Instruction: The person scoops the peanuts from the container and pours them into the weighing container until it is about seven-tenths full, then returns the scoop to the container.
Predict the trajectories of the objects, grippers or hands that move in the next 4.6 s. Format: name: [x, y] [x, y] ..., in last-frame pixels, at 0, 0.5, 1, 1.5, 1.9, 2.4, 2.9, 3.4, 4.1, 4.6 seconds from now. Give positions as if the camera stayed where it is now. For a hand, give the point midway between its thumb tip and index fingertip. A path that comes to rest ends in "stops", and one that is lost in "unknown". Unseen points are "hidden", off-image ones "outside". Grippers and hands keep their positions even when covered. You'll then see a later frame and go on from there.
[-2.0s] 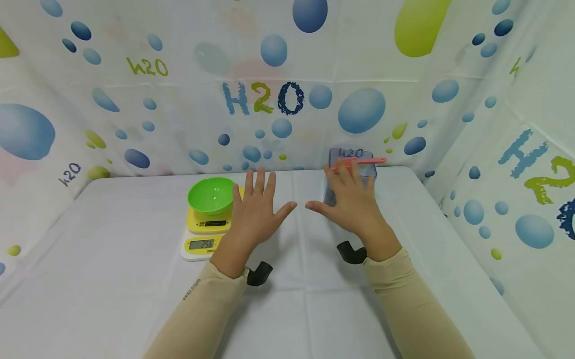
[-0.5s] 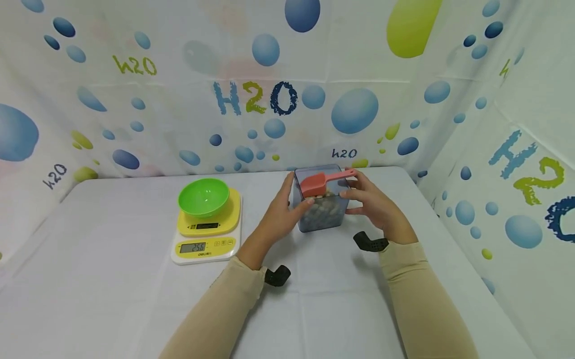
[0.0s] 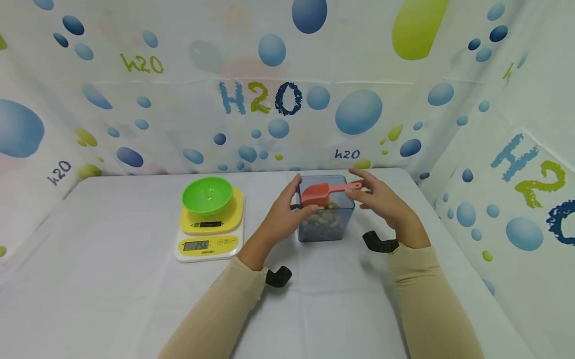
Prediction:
right hand: [340, 180] [324, 195] [335, 189] [333, 201] [329, 199] [325, 198] [324, 200] [330, 191] [321, 193] [332, 191]

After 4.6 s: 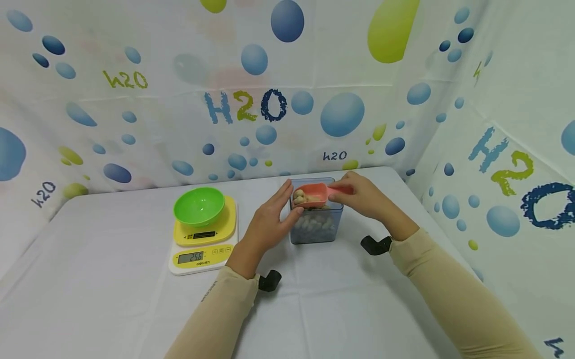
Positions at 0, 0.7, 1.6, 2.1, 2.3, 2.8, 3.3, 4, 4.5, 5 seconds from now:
pink plastic scoop: [318, 193] [320, 185] [255, 178] [225, 188] [219, 193] [214, 197] [211, 199] [217, 197] [234, 186] [287, 175]
scoopful of peanuts: [300, 196] [304, 186] [239, 179] [209, 190] [205, 195] [205, 202] [201, 210] stops
left hand: [291, 196] [279, 194] [187, 199] [174, 204] stops
right hand: [321, 193] [325, 186] [261, 177] [229, 189] [221, 193] [215, 200] [211, 199] [219, 191] [237, 186] [293, 176]

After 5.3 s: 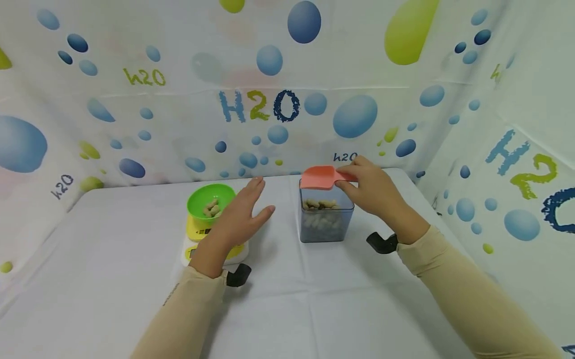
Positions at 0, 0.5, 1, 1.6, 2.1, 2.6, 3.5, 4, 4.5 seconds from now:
pink plastic scoop: [323, 177] [332, 193] [326, 197] [322, 200] [323, 203] [329, 194] [327, 197] [320, 199] [321, 196]
left hand: [263, 193] [295, 193] [300, 195] stops
right hand: [329, 179] [338, 191] [328, 197] [324, 202] [324, 202] [331, 193] [326, 196] [321, 201] [321, 198]

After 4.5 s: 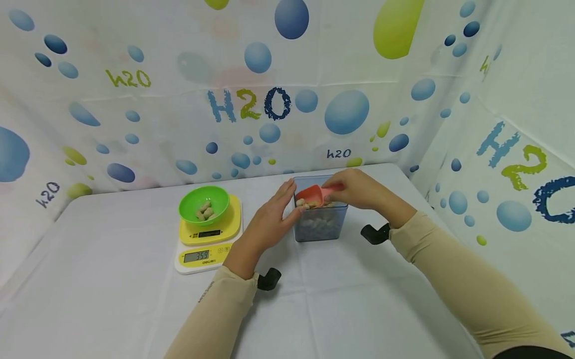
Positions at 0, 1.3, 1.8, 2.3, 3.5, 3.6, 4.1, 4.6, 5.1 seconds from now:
pink plastic scoop: [314, 194] [324, 195] [321, 195] [328, 188] [279, 176] [269, 176] [239, 185] [233, 190] [229, 191]
scoopful of peanuts: hidden [307, 203] [306, 201] [314, 193] [267, 179] [256, 179] [228, 189] [229, 198] [230, 194]
right hand: [315, 197] [327, 193] [325, 194] [333, 188] [284, 175] [274, 175] [243, 184] [233, 192] [228, 187]

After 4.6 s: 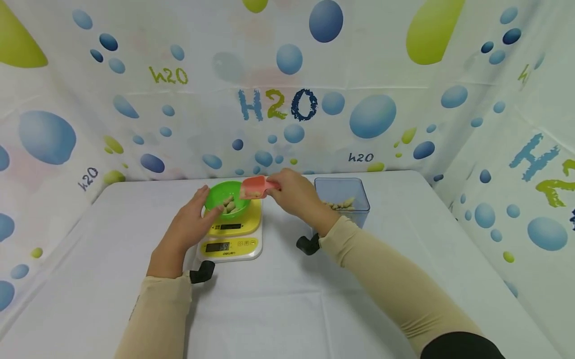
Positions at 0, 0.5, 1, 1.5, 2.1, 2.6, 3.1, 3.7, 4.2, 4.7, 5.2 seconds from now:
pink plastic scoop: [258, 186] [253, 187] [252, 187] [258, 182] [330, 168] [359, 177] [358, 189] [349, 202] [350, 199] [350, 197] [343, 195]
scoopful of peanuts: [252, 193] [254, 190] [240, 202] stops
right hand: [257, 188] [253, 183] [253, 185] [261, 181] [335, 168] [364, 177] [362, 187] [350, 201] [350, 198] [350, 195] [344, 195]

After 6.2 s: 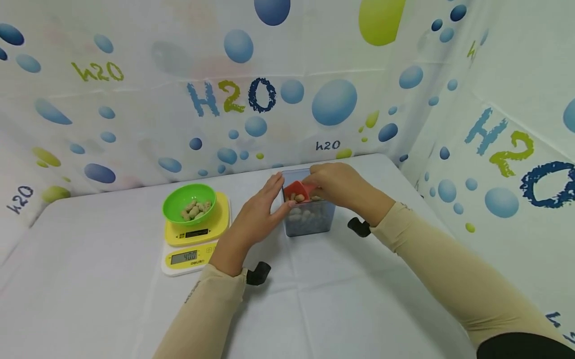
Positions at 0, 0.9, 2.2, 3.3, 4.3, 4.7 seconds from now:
pink plastic scoop: [299, 191] [308, 191] [313, 181] [265, 164] [204, 192] [198, 196]
scoopful of peanuts: hidden [293, 199] [296, 184] [247, 165] [189, 197] [192, 201]
right hand: [301, 194] [307, 193] [317, 180] [271, 165] [205, 193] [199, 196]

